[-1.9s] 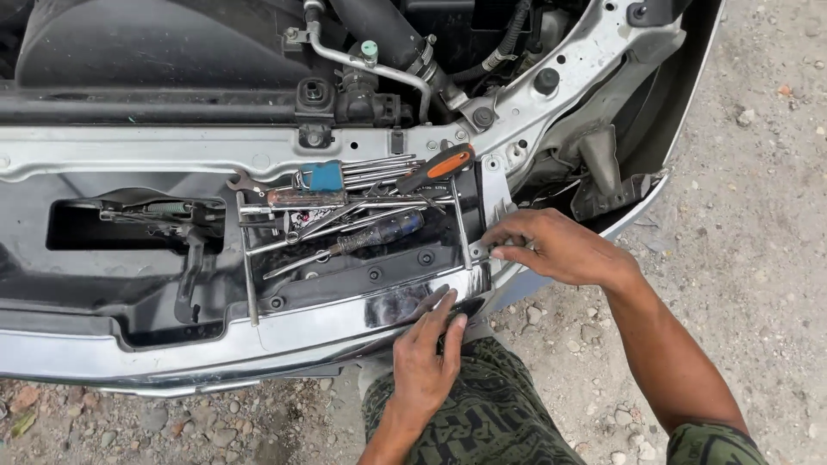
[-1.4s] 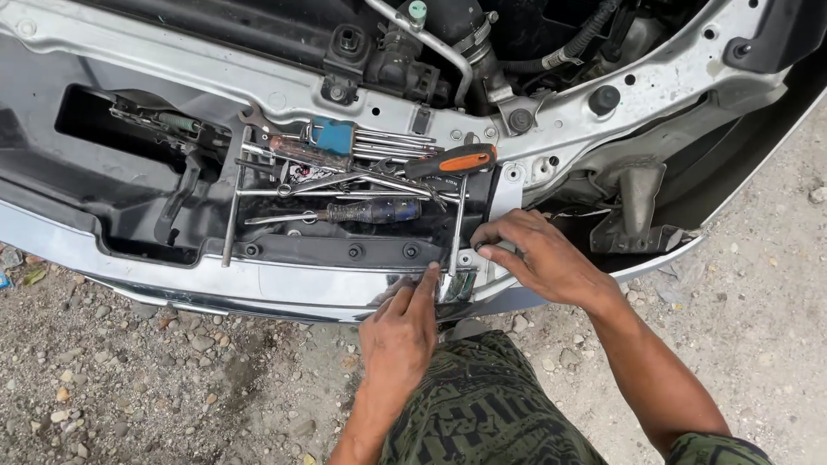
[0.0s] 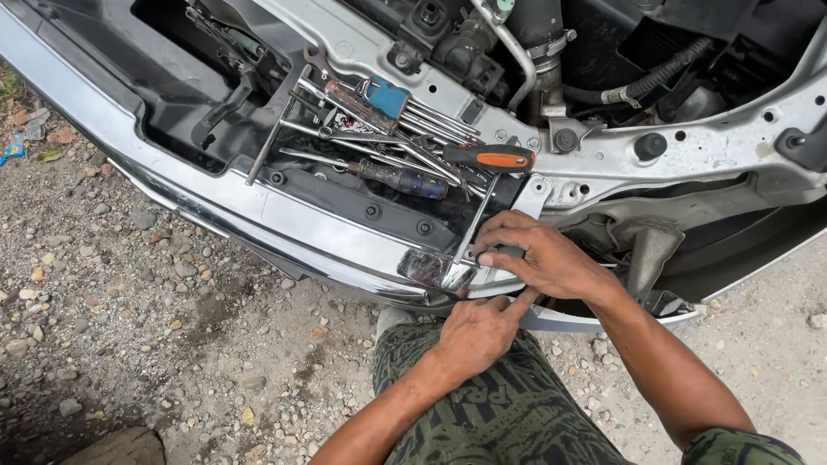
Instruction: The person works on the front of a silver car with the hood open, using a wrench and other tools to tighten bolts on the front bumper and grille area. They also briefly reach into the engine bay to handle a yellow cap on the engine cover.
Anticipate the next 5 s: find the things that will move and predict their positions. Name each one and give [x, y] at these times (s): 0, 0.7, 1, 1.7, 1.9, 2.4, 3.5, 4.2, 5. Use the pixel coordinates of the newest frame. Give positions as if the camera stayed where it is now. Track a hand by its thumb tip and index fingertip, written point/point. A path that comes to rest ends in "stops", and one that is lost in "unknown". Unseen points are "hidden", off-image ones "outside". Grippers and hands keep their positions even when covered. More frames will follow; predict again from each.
red-handled screwdriver: [364, 110] [364, 110] [364, 110] [364, 110] [364, 110] [364, 110] [364, 110] [358, 63] [383, 70]
hex key set in blue holder: [390, 101] [390, 101] [390, 101] [390, 101] [390, 101] [390, 101] [376, 86] [356, 96] [373, 92]
left hand: [510, 321]/[533, 284] [507, 317]/[528, 281] [507, 314]/[521, 285] [508, 313]/[519, 289] [508, 313]/[525, 282] [519, 319]/[532, 293] [284, 163]/[284, 151] [303, 175]/[301, 150] [300, 186]/[297, 162]
right hand: [483, 262]/[477, 250] [509, 270]/[489, 253] [505, 269]/[500, 253] [496, 265]/[481, 245] [491, 254]/[486, 239] [457, 113]/[459, 97] [396, 159]/[382, 97] [384, 112]/[389, 67] [406, 123]/[395, 74]

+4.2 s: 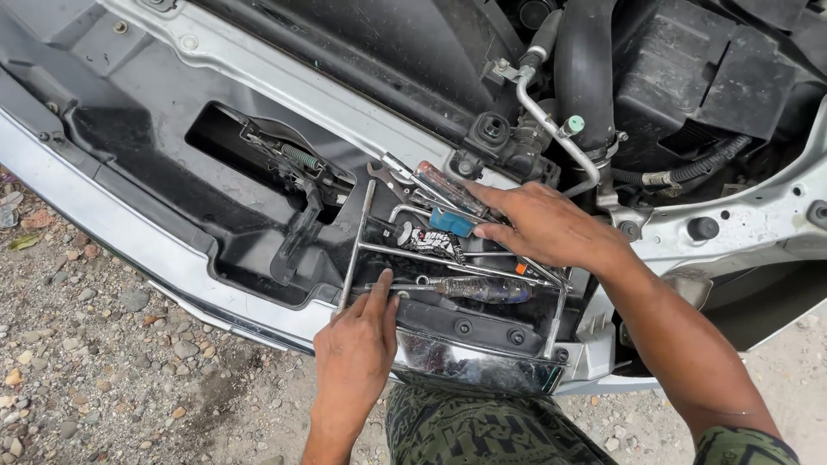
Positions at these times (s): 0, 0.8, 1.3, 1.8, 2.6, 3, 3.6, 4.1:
blue-handled screwdriver: [463, 288] [469, 306] [466, 310] [414, 302] [420, 310] [451, 299] [473, 279] [473, 279]
red-handled screwdriver: [455, 192] [481, 200] [473, 213] stops
hex key set in blue holder: [452, 223] [469, 218] [480, 218] stops
orange and black handled screwdriver: [598, 265] [598, 265] [598, 265] [598, 265] [598, 265] [603, 269] [626, 287] [626, 287]
small L-shaped hex key: hidden hidden hidden hidden hidden [530, 275] [583, 319] [538, 333]
left hand: [393, 301]/[385, 271] [394, 315]/[393, 294] [388, 318]/[386, 300] [325, 322]/[321, 306] [341, 331]/[338, 312] [374, 310]/[373, 296] [573, 364]/[571, 329] [559, 369]/[554, 352]
right hand: [476, 232]/[469, 179] [500, 242]/[478, 187] [506, 277]/[493, 243] [544, 288]/[529, 270] [536, 288]/[538, 276] [548, 310]/[551, 293] [598, 365]/[602, 352] [593, 344]/[574, 325]

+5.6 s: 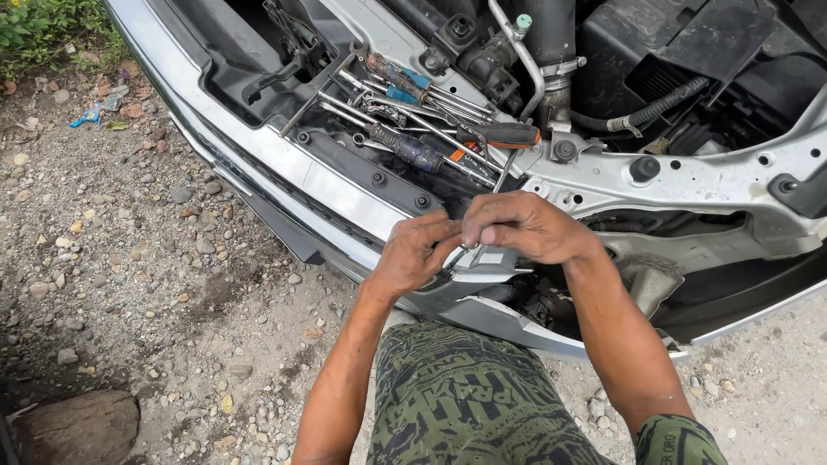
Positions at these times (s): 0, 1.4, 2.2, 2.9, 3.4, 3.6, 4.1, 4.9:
small L-shaped hex key: [463, 243] [475, 223] [473, 225] [468, 228] [451, 202] [430, 189] [428, 195] [432, 190]
left hand: [464, 238]/[466, 228] [466, 235]/[470, 222] [463, 236]/[469, 225] [459, 237]/[470, 227] [449, 214]/[458, 208] [432, 206]/[443, 196] [428, 202]/[435, 193] [426, 202]/[438, 191]
right hand: [481, 229]/[470, 226] [484, 232]/[473, 205] [484, 231]/[486, 207] [473, 266]/[474, 229] [450, 221]/[458, 198] [449, 203]/[426, 173] [445, 200]/[411, 174] [427, 194]/[412, 160]

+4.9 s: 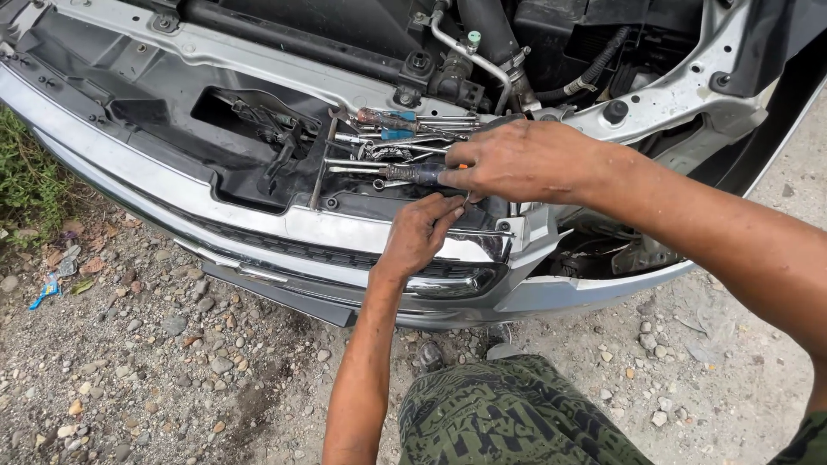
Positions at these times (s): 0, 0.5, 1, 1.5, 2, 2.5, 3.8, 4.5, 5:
blue-handled screwdriver: [413, 174] [413, 174] [413, 174] [413, 174] [413, 174] [422, 167] [386, 175] stops
small L-shaped hex key: [468, 198] [469, 202] [468, 210] [475, 203] [461, 203] [447, 175] [430, 208] [438, 208] [422, 193]
left hand: [459, 212]/[465, 200] [457, 213]/[464, 200] [468, 215]/[475, 202] [463, 213]/[468, 200] [464, 219]/[469, 208] [428, 196]/[438, 186] [417, 213]/[425, 205] [413, 206]/[422, 195] [417, 214]/[425, 205]
right hand: [477, 199]/[446, 178] [491, 194]/[480, 175] [494, 218]/[468, 194] [506, 213]/[480, 193] [465, 211]/[493, 194] [457, 202]/[453, 176] [446, 219]/[439, 209] [432, 189]/[436, 181] [417, 186]/[410, 171]

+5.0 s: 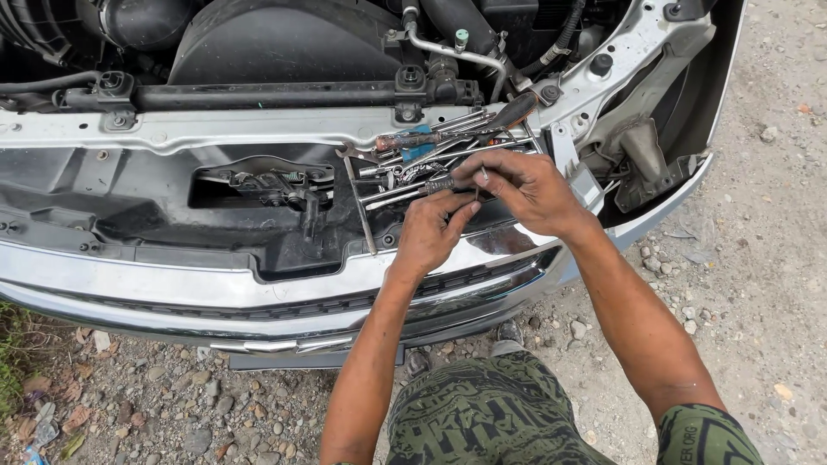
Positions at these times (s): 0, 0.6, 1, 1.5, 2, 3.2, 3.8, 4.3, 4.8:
small L-shaped hex key: [479, 185] [481, 185] [477, 184] [472, 200] [483, 196] [483, 195] [478, 183] [474, 190] [451, 192]
left hand: [477, 208]/[477, 197] [473, 214]/[472, 202] [473, 213]/[472, 202] [466, 217]/[467, 204] [473, 215]/[475, 206] [472, 211]/[473, 200] [469, 201]/[471, 187] [464, 206]/[467, 195] [445, 209]/[449, 195]
right hand: [480, 178]/[465, 167] [512, 174]/[480, 173] [508, 174]/[476, 173] [491, 208]/[470, 190] [480, 206]/[481, 194] [498, 188]/[482, 161] [495, 174]/[483, 156] [485, 189]/[477, 160] [471, 187]/[427, 161]

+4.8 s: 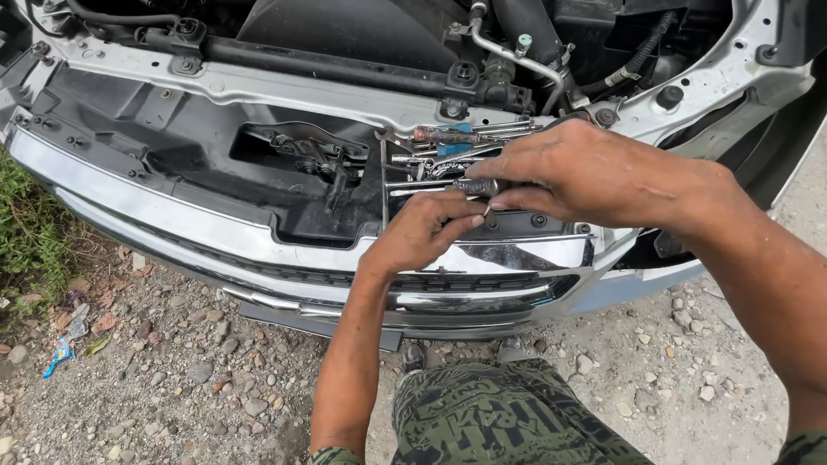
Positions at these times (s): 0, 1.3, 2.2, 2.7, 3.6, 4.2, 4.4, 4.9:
small L-shaped hex key: [487, 211] [416, 211] [423, 198] [433, 197] [452, 194] [466, 221] [457, 220] [223, 176]
left hand: [478, 226]/[485, 212] [417, 223]/[420, 218] [420, 216]/[422, 211] [418, 222]/[415, 218] [435, 216]/[444, 206] [458, 237]/[467, 232] [450, 232]/[461, 226] [233, 193]/[244, 182]
right hand: [509, 212]/[470, 176] [429, 205]/[392, 193] [412, 193]/[449, 193] [399, 215]/[428, 202] [453, 209]/[471, 193] [468, 231]/[470, 204] [449, 227]/[454, 206] [204, 178]/[216, 158]

